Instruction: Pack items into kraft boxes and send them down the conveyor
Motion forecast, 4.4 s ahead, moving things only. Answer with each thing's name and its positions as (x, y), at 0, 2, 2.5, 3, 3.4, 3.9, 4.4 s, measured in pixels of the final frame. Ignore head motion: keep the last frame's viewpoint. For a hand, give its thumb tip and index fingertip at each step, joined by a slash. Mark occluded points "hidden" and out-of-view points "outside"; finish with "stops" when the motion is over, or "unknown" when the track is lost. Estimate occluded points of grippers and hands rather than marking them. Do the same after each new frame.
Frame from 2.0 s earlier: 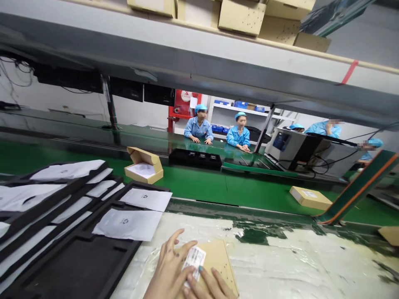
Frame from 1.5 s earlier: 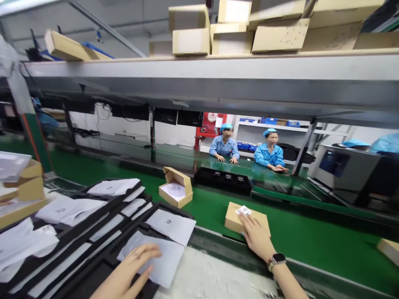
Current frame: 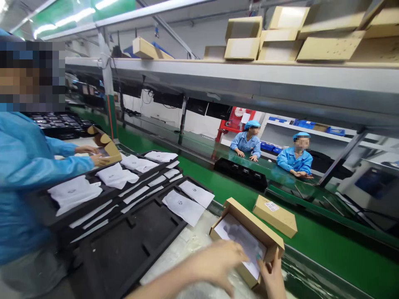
item in white pouch: (183, 207) hidden (235, 287) (236, 256) (236, 238) (240, 244) (242, 246)
right hand: (261, 253)/(271, 242) outside/(257, 271) (257, 298)/outside unknown

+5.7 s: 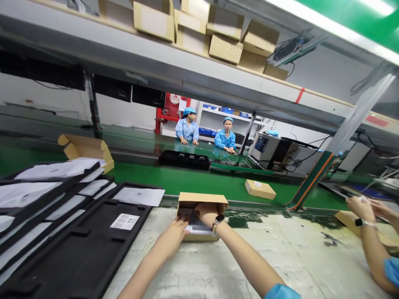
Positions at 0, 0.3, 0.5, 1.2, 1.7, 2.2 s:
kraft box: (201, 217) (200, 219) (199, 211) (199, 207) (199, 209) (201, 214)
item in white pouch: (198, 223) (198, 222) (199, 213) (199, 210) (199, 210) hidden
left hand: (186, 230)/(191, 221) (184, 228)/(191, 218) (185, 223)/(192, 213) (186, 224)/(191, 217) (182, 196)/(183, 186) (183, 216)/(182, 208)
right hand: (195, 212)/(195, 214) (208, 220)/(203, 216) (217, 226)/(209, 221) (215, 221)/(208, 217) (221, 197)/(216, 188) (225, 211)/(219, 206)

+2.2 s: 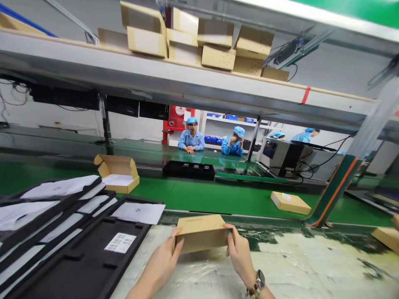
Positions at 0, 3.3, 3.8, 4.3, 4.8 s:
kraft box: (201, 233) (226, 184) (233, 191) stops
kraft box: (118, 174) hidden hidden (206, 249) (210, 242)
white barcode label: (120, 243) (225, 184) (233, 188) stops
white plastic box insert: (118, 179) hidden hidden (205, 253) (215, 237)
right hand: (229, 230)/(223, 223) (218, 193)/(219, 184) (235, 195)/(233, 189) unknown

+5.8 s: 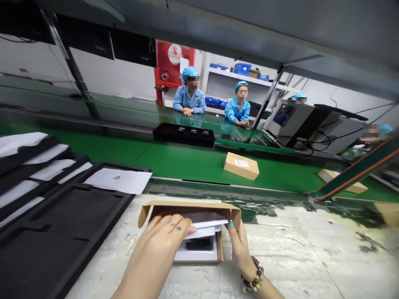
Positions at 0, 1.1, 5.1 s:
kraft box: (190, 231) (193, 234) (199, 229)
item in white pouch: (118, 180) (118, 180) (191, 272)
white plastic box insert: (198, 221) (196, 234) (198, 226)
left hand: (189, 228)/(192, 231) (195, 255)/(199, 252) (165, 269)/(166, 263)
right hand: (231, 223)/(226, 206) (231, 222)/(225, 205) outside/(194, 292)

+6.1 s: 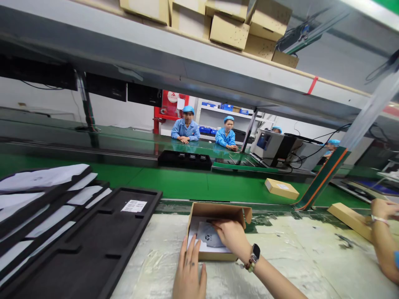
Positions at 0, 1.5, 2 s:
kraft box: (217, 232) (211, 245) (208, 228)
right hand: (217, 226)/(211, 225) (241, 274)/(231, 242) (230, 210)/(228, 212)

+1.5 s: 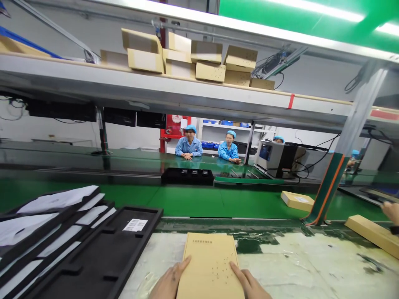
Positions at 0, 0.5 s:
kraft box: (209, 266) (202, 245)
right hand: outside/(231, 262) (225, 225)/(224, 227)

